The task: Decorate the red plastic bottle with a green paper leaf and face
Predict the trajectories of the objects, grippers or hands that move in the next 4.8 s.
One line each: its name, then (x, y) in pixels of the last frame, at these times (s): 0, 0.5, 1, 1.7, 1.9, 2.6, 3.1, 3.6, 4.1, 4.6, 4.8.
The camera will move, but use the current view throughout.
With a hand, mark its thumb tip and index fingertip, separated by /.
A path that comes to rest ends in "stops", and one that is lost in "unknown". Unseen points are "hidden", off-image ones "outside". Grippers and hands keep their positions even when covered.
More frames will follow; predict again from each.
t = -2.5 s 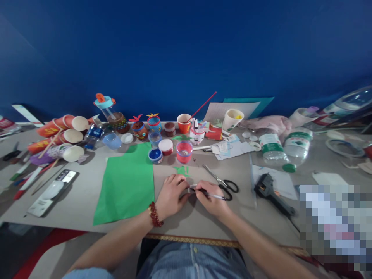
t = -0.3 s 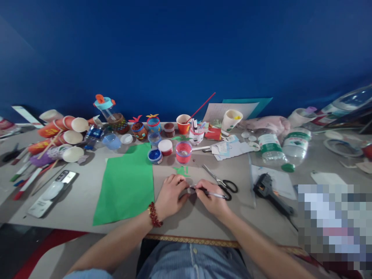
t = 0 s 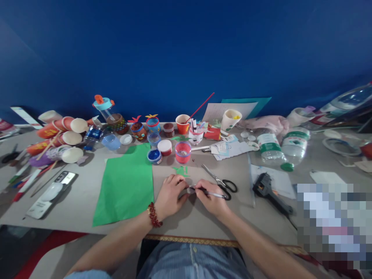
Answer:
black and white pen: (209, 193) (209, 192) (210, 193) (210, 193) (211, 193) (211, 194) (211, 195) (210, 195) (210, 195) (217, 191) (216, 191)
right hand: (199, 189)/(196, 193) (199, 188)/(197, 192) (200, 188)/(198, 192) (200, 188)/(198, 192) (200, 188)/(198, 193) (201, 190)/(201, 196) (201, 191)/(201, 198) (200, 192)/(200, 199) (199, 192)/(200, 198) (204, 187)/(203, 188) (205, 188)/(204, 191)

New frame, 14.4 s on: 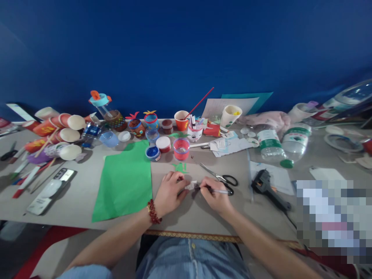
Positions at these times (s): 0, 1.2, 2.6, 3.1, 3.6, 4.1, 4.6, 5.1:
right hand: (204, 186)/(204, 193) (201, 185)/(200, 189) (201, 184)/(200, 188) (202, 185)/(201, 188) (202, 184)/(201, 188) (201, 185)/(200, 188) (203, 184)/(201, 187) (199, 185)/(197, 188)

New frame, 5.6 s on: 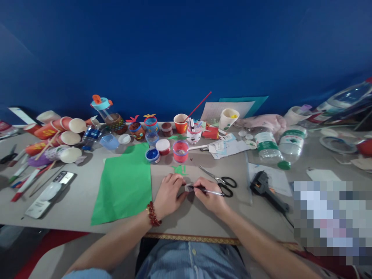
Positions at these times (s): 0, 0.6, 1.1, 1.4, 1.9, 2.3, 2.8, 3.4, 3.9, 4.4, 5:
right hand: (197, 188)/(194, 190) (196, 188)/(194, 190) (196, 189)/(193, 191) (197, 188)/(195, 190) (197, 188)/(194, 190) (196, 189)/(194, 190) (197, 188)/(194, 190) (198, 188)/(196, 190) (198, 188)/(196, 190) (202, 181)/(198, 179) (205, 182)/(197, 174)

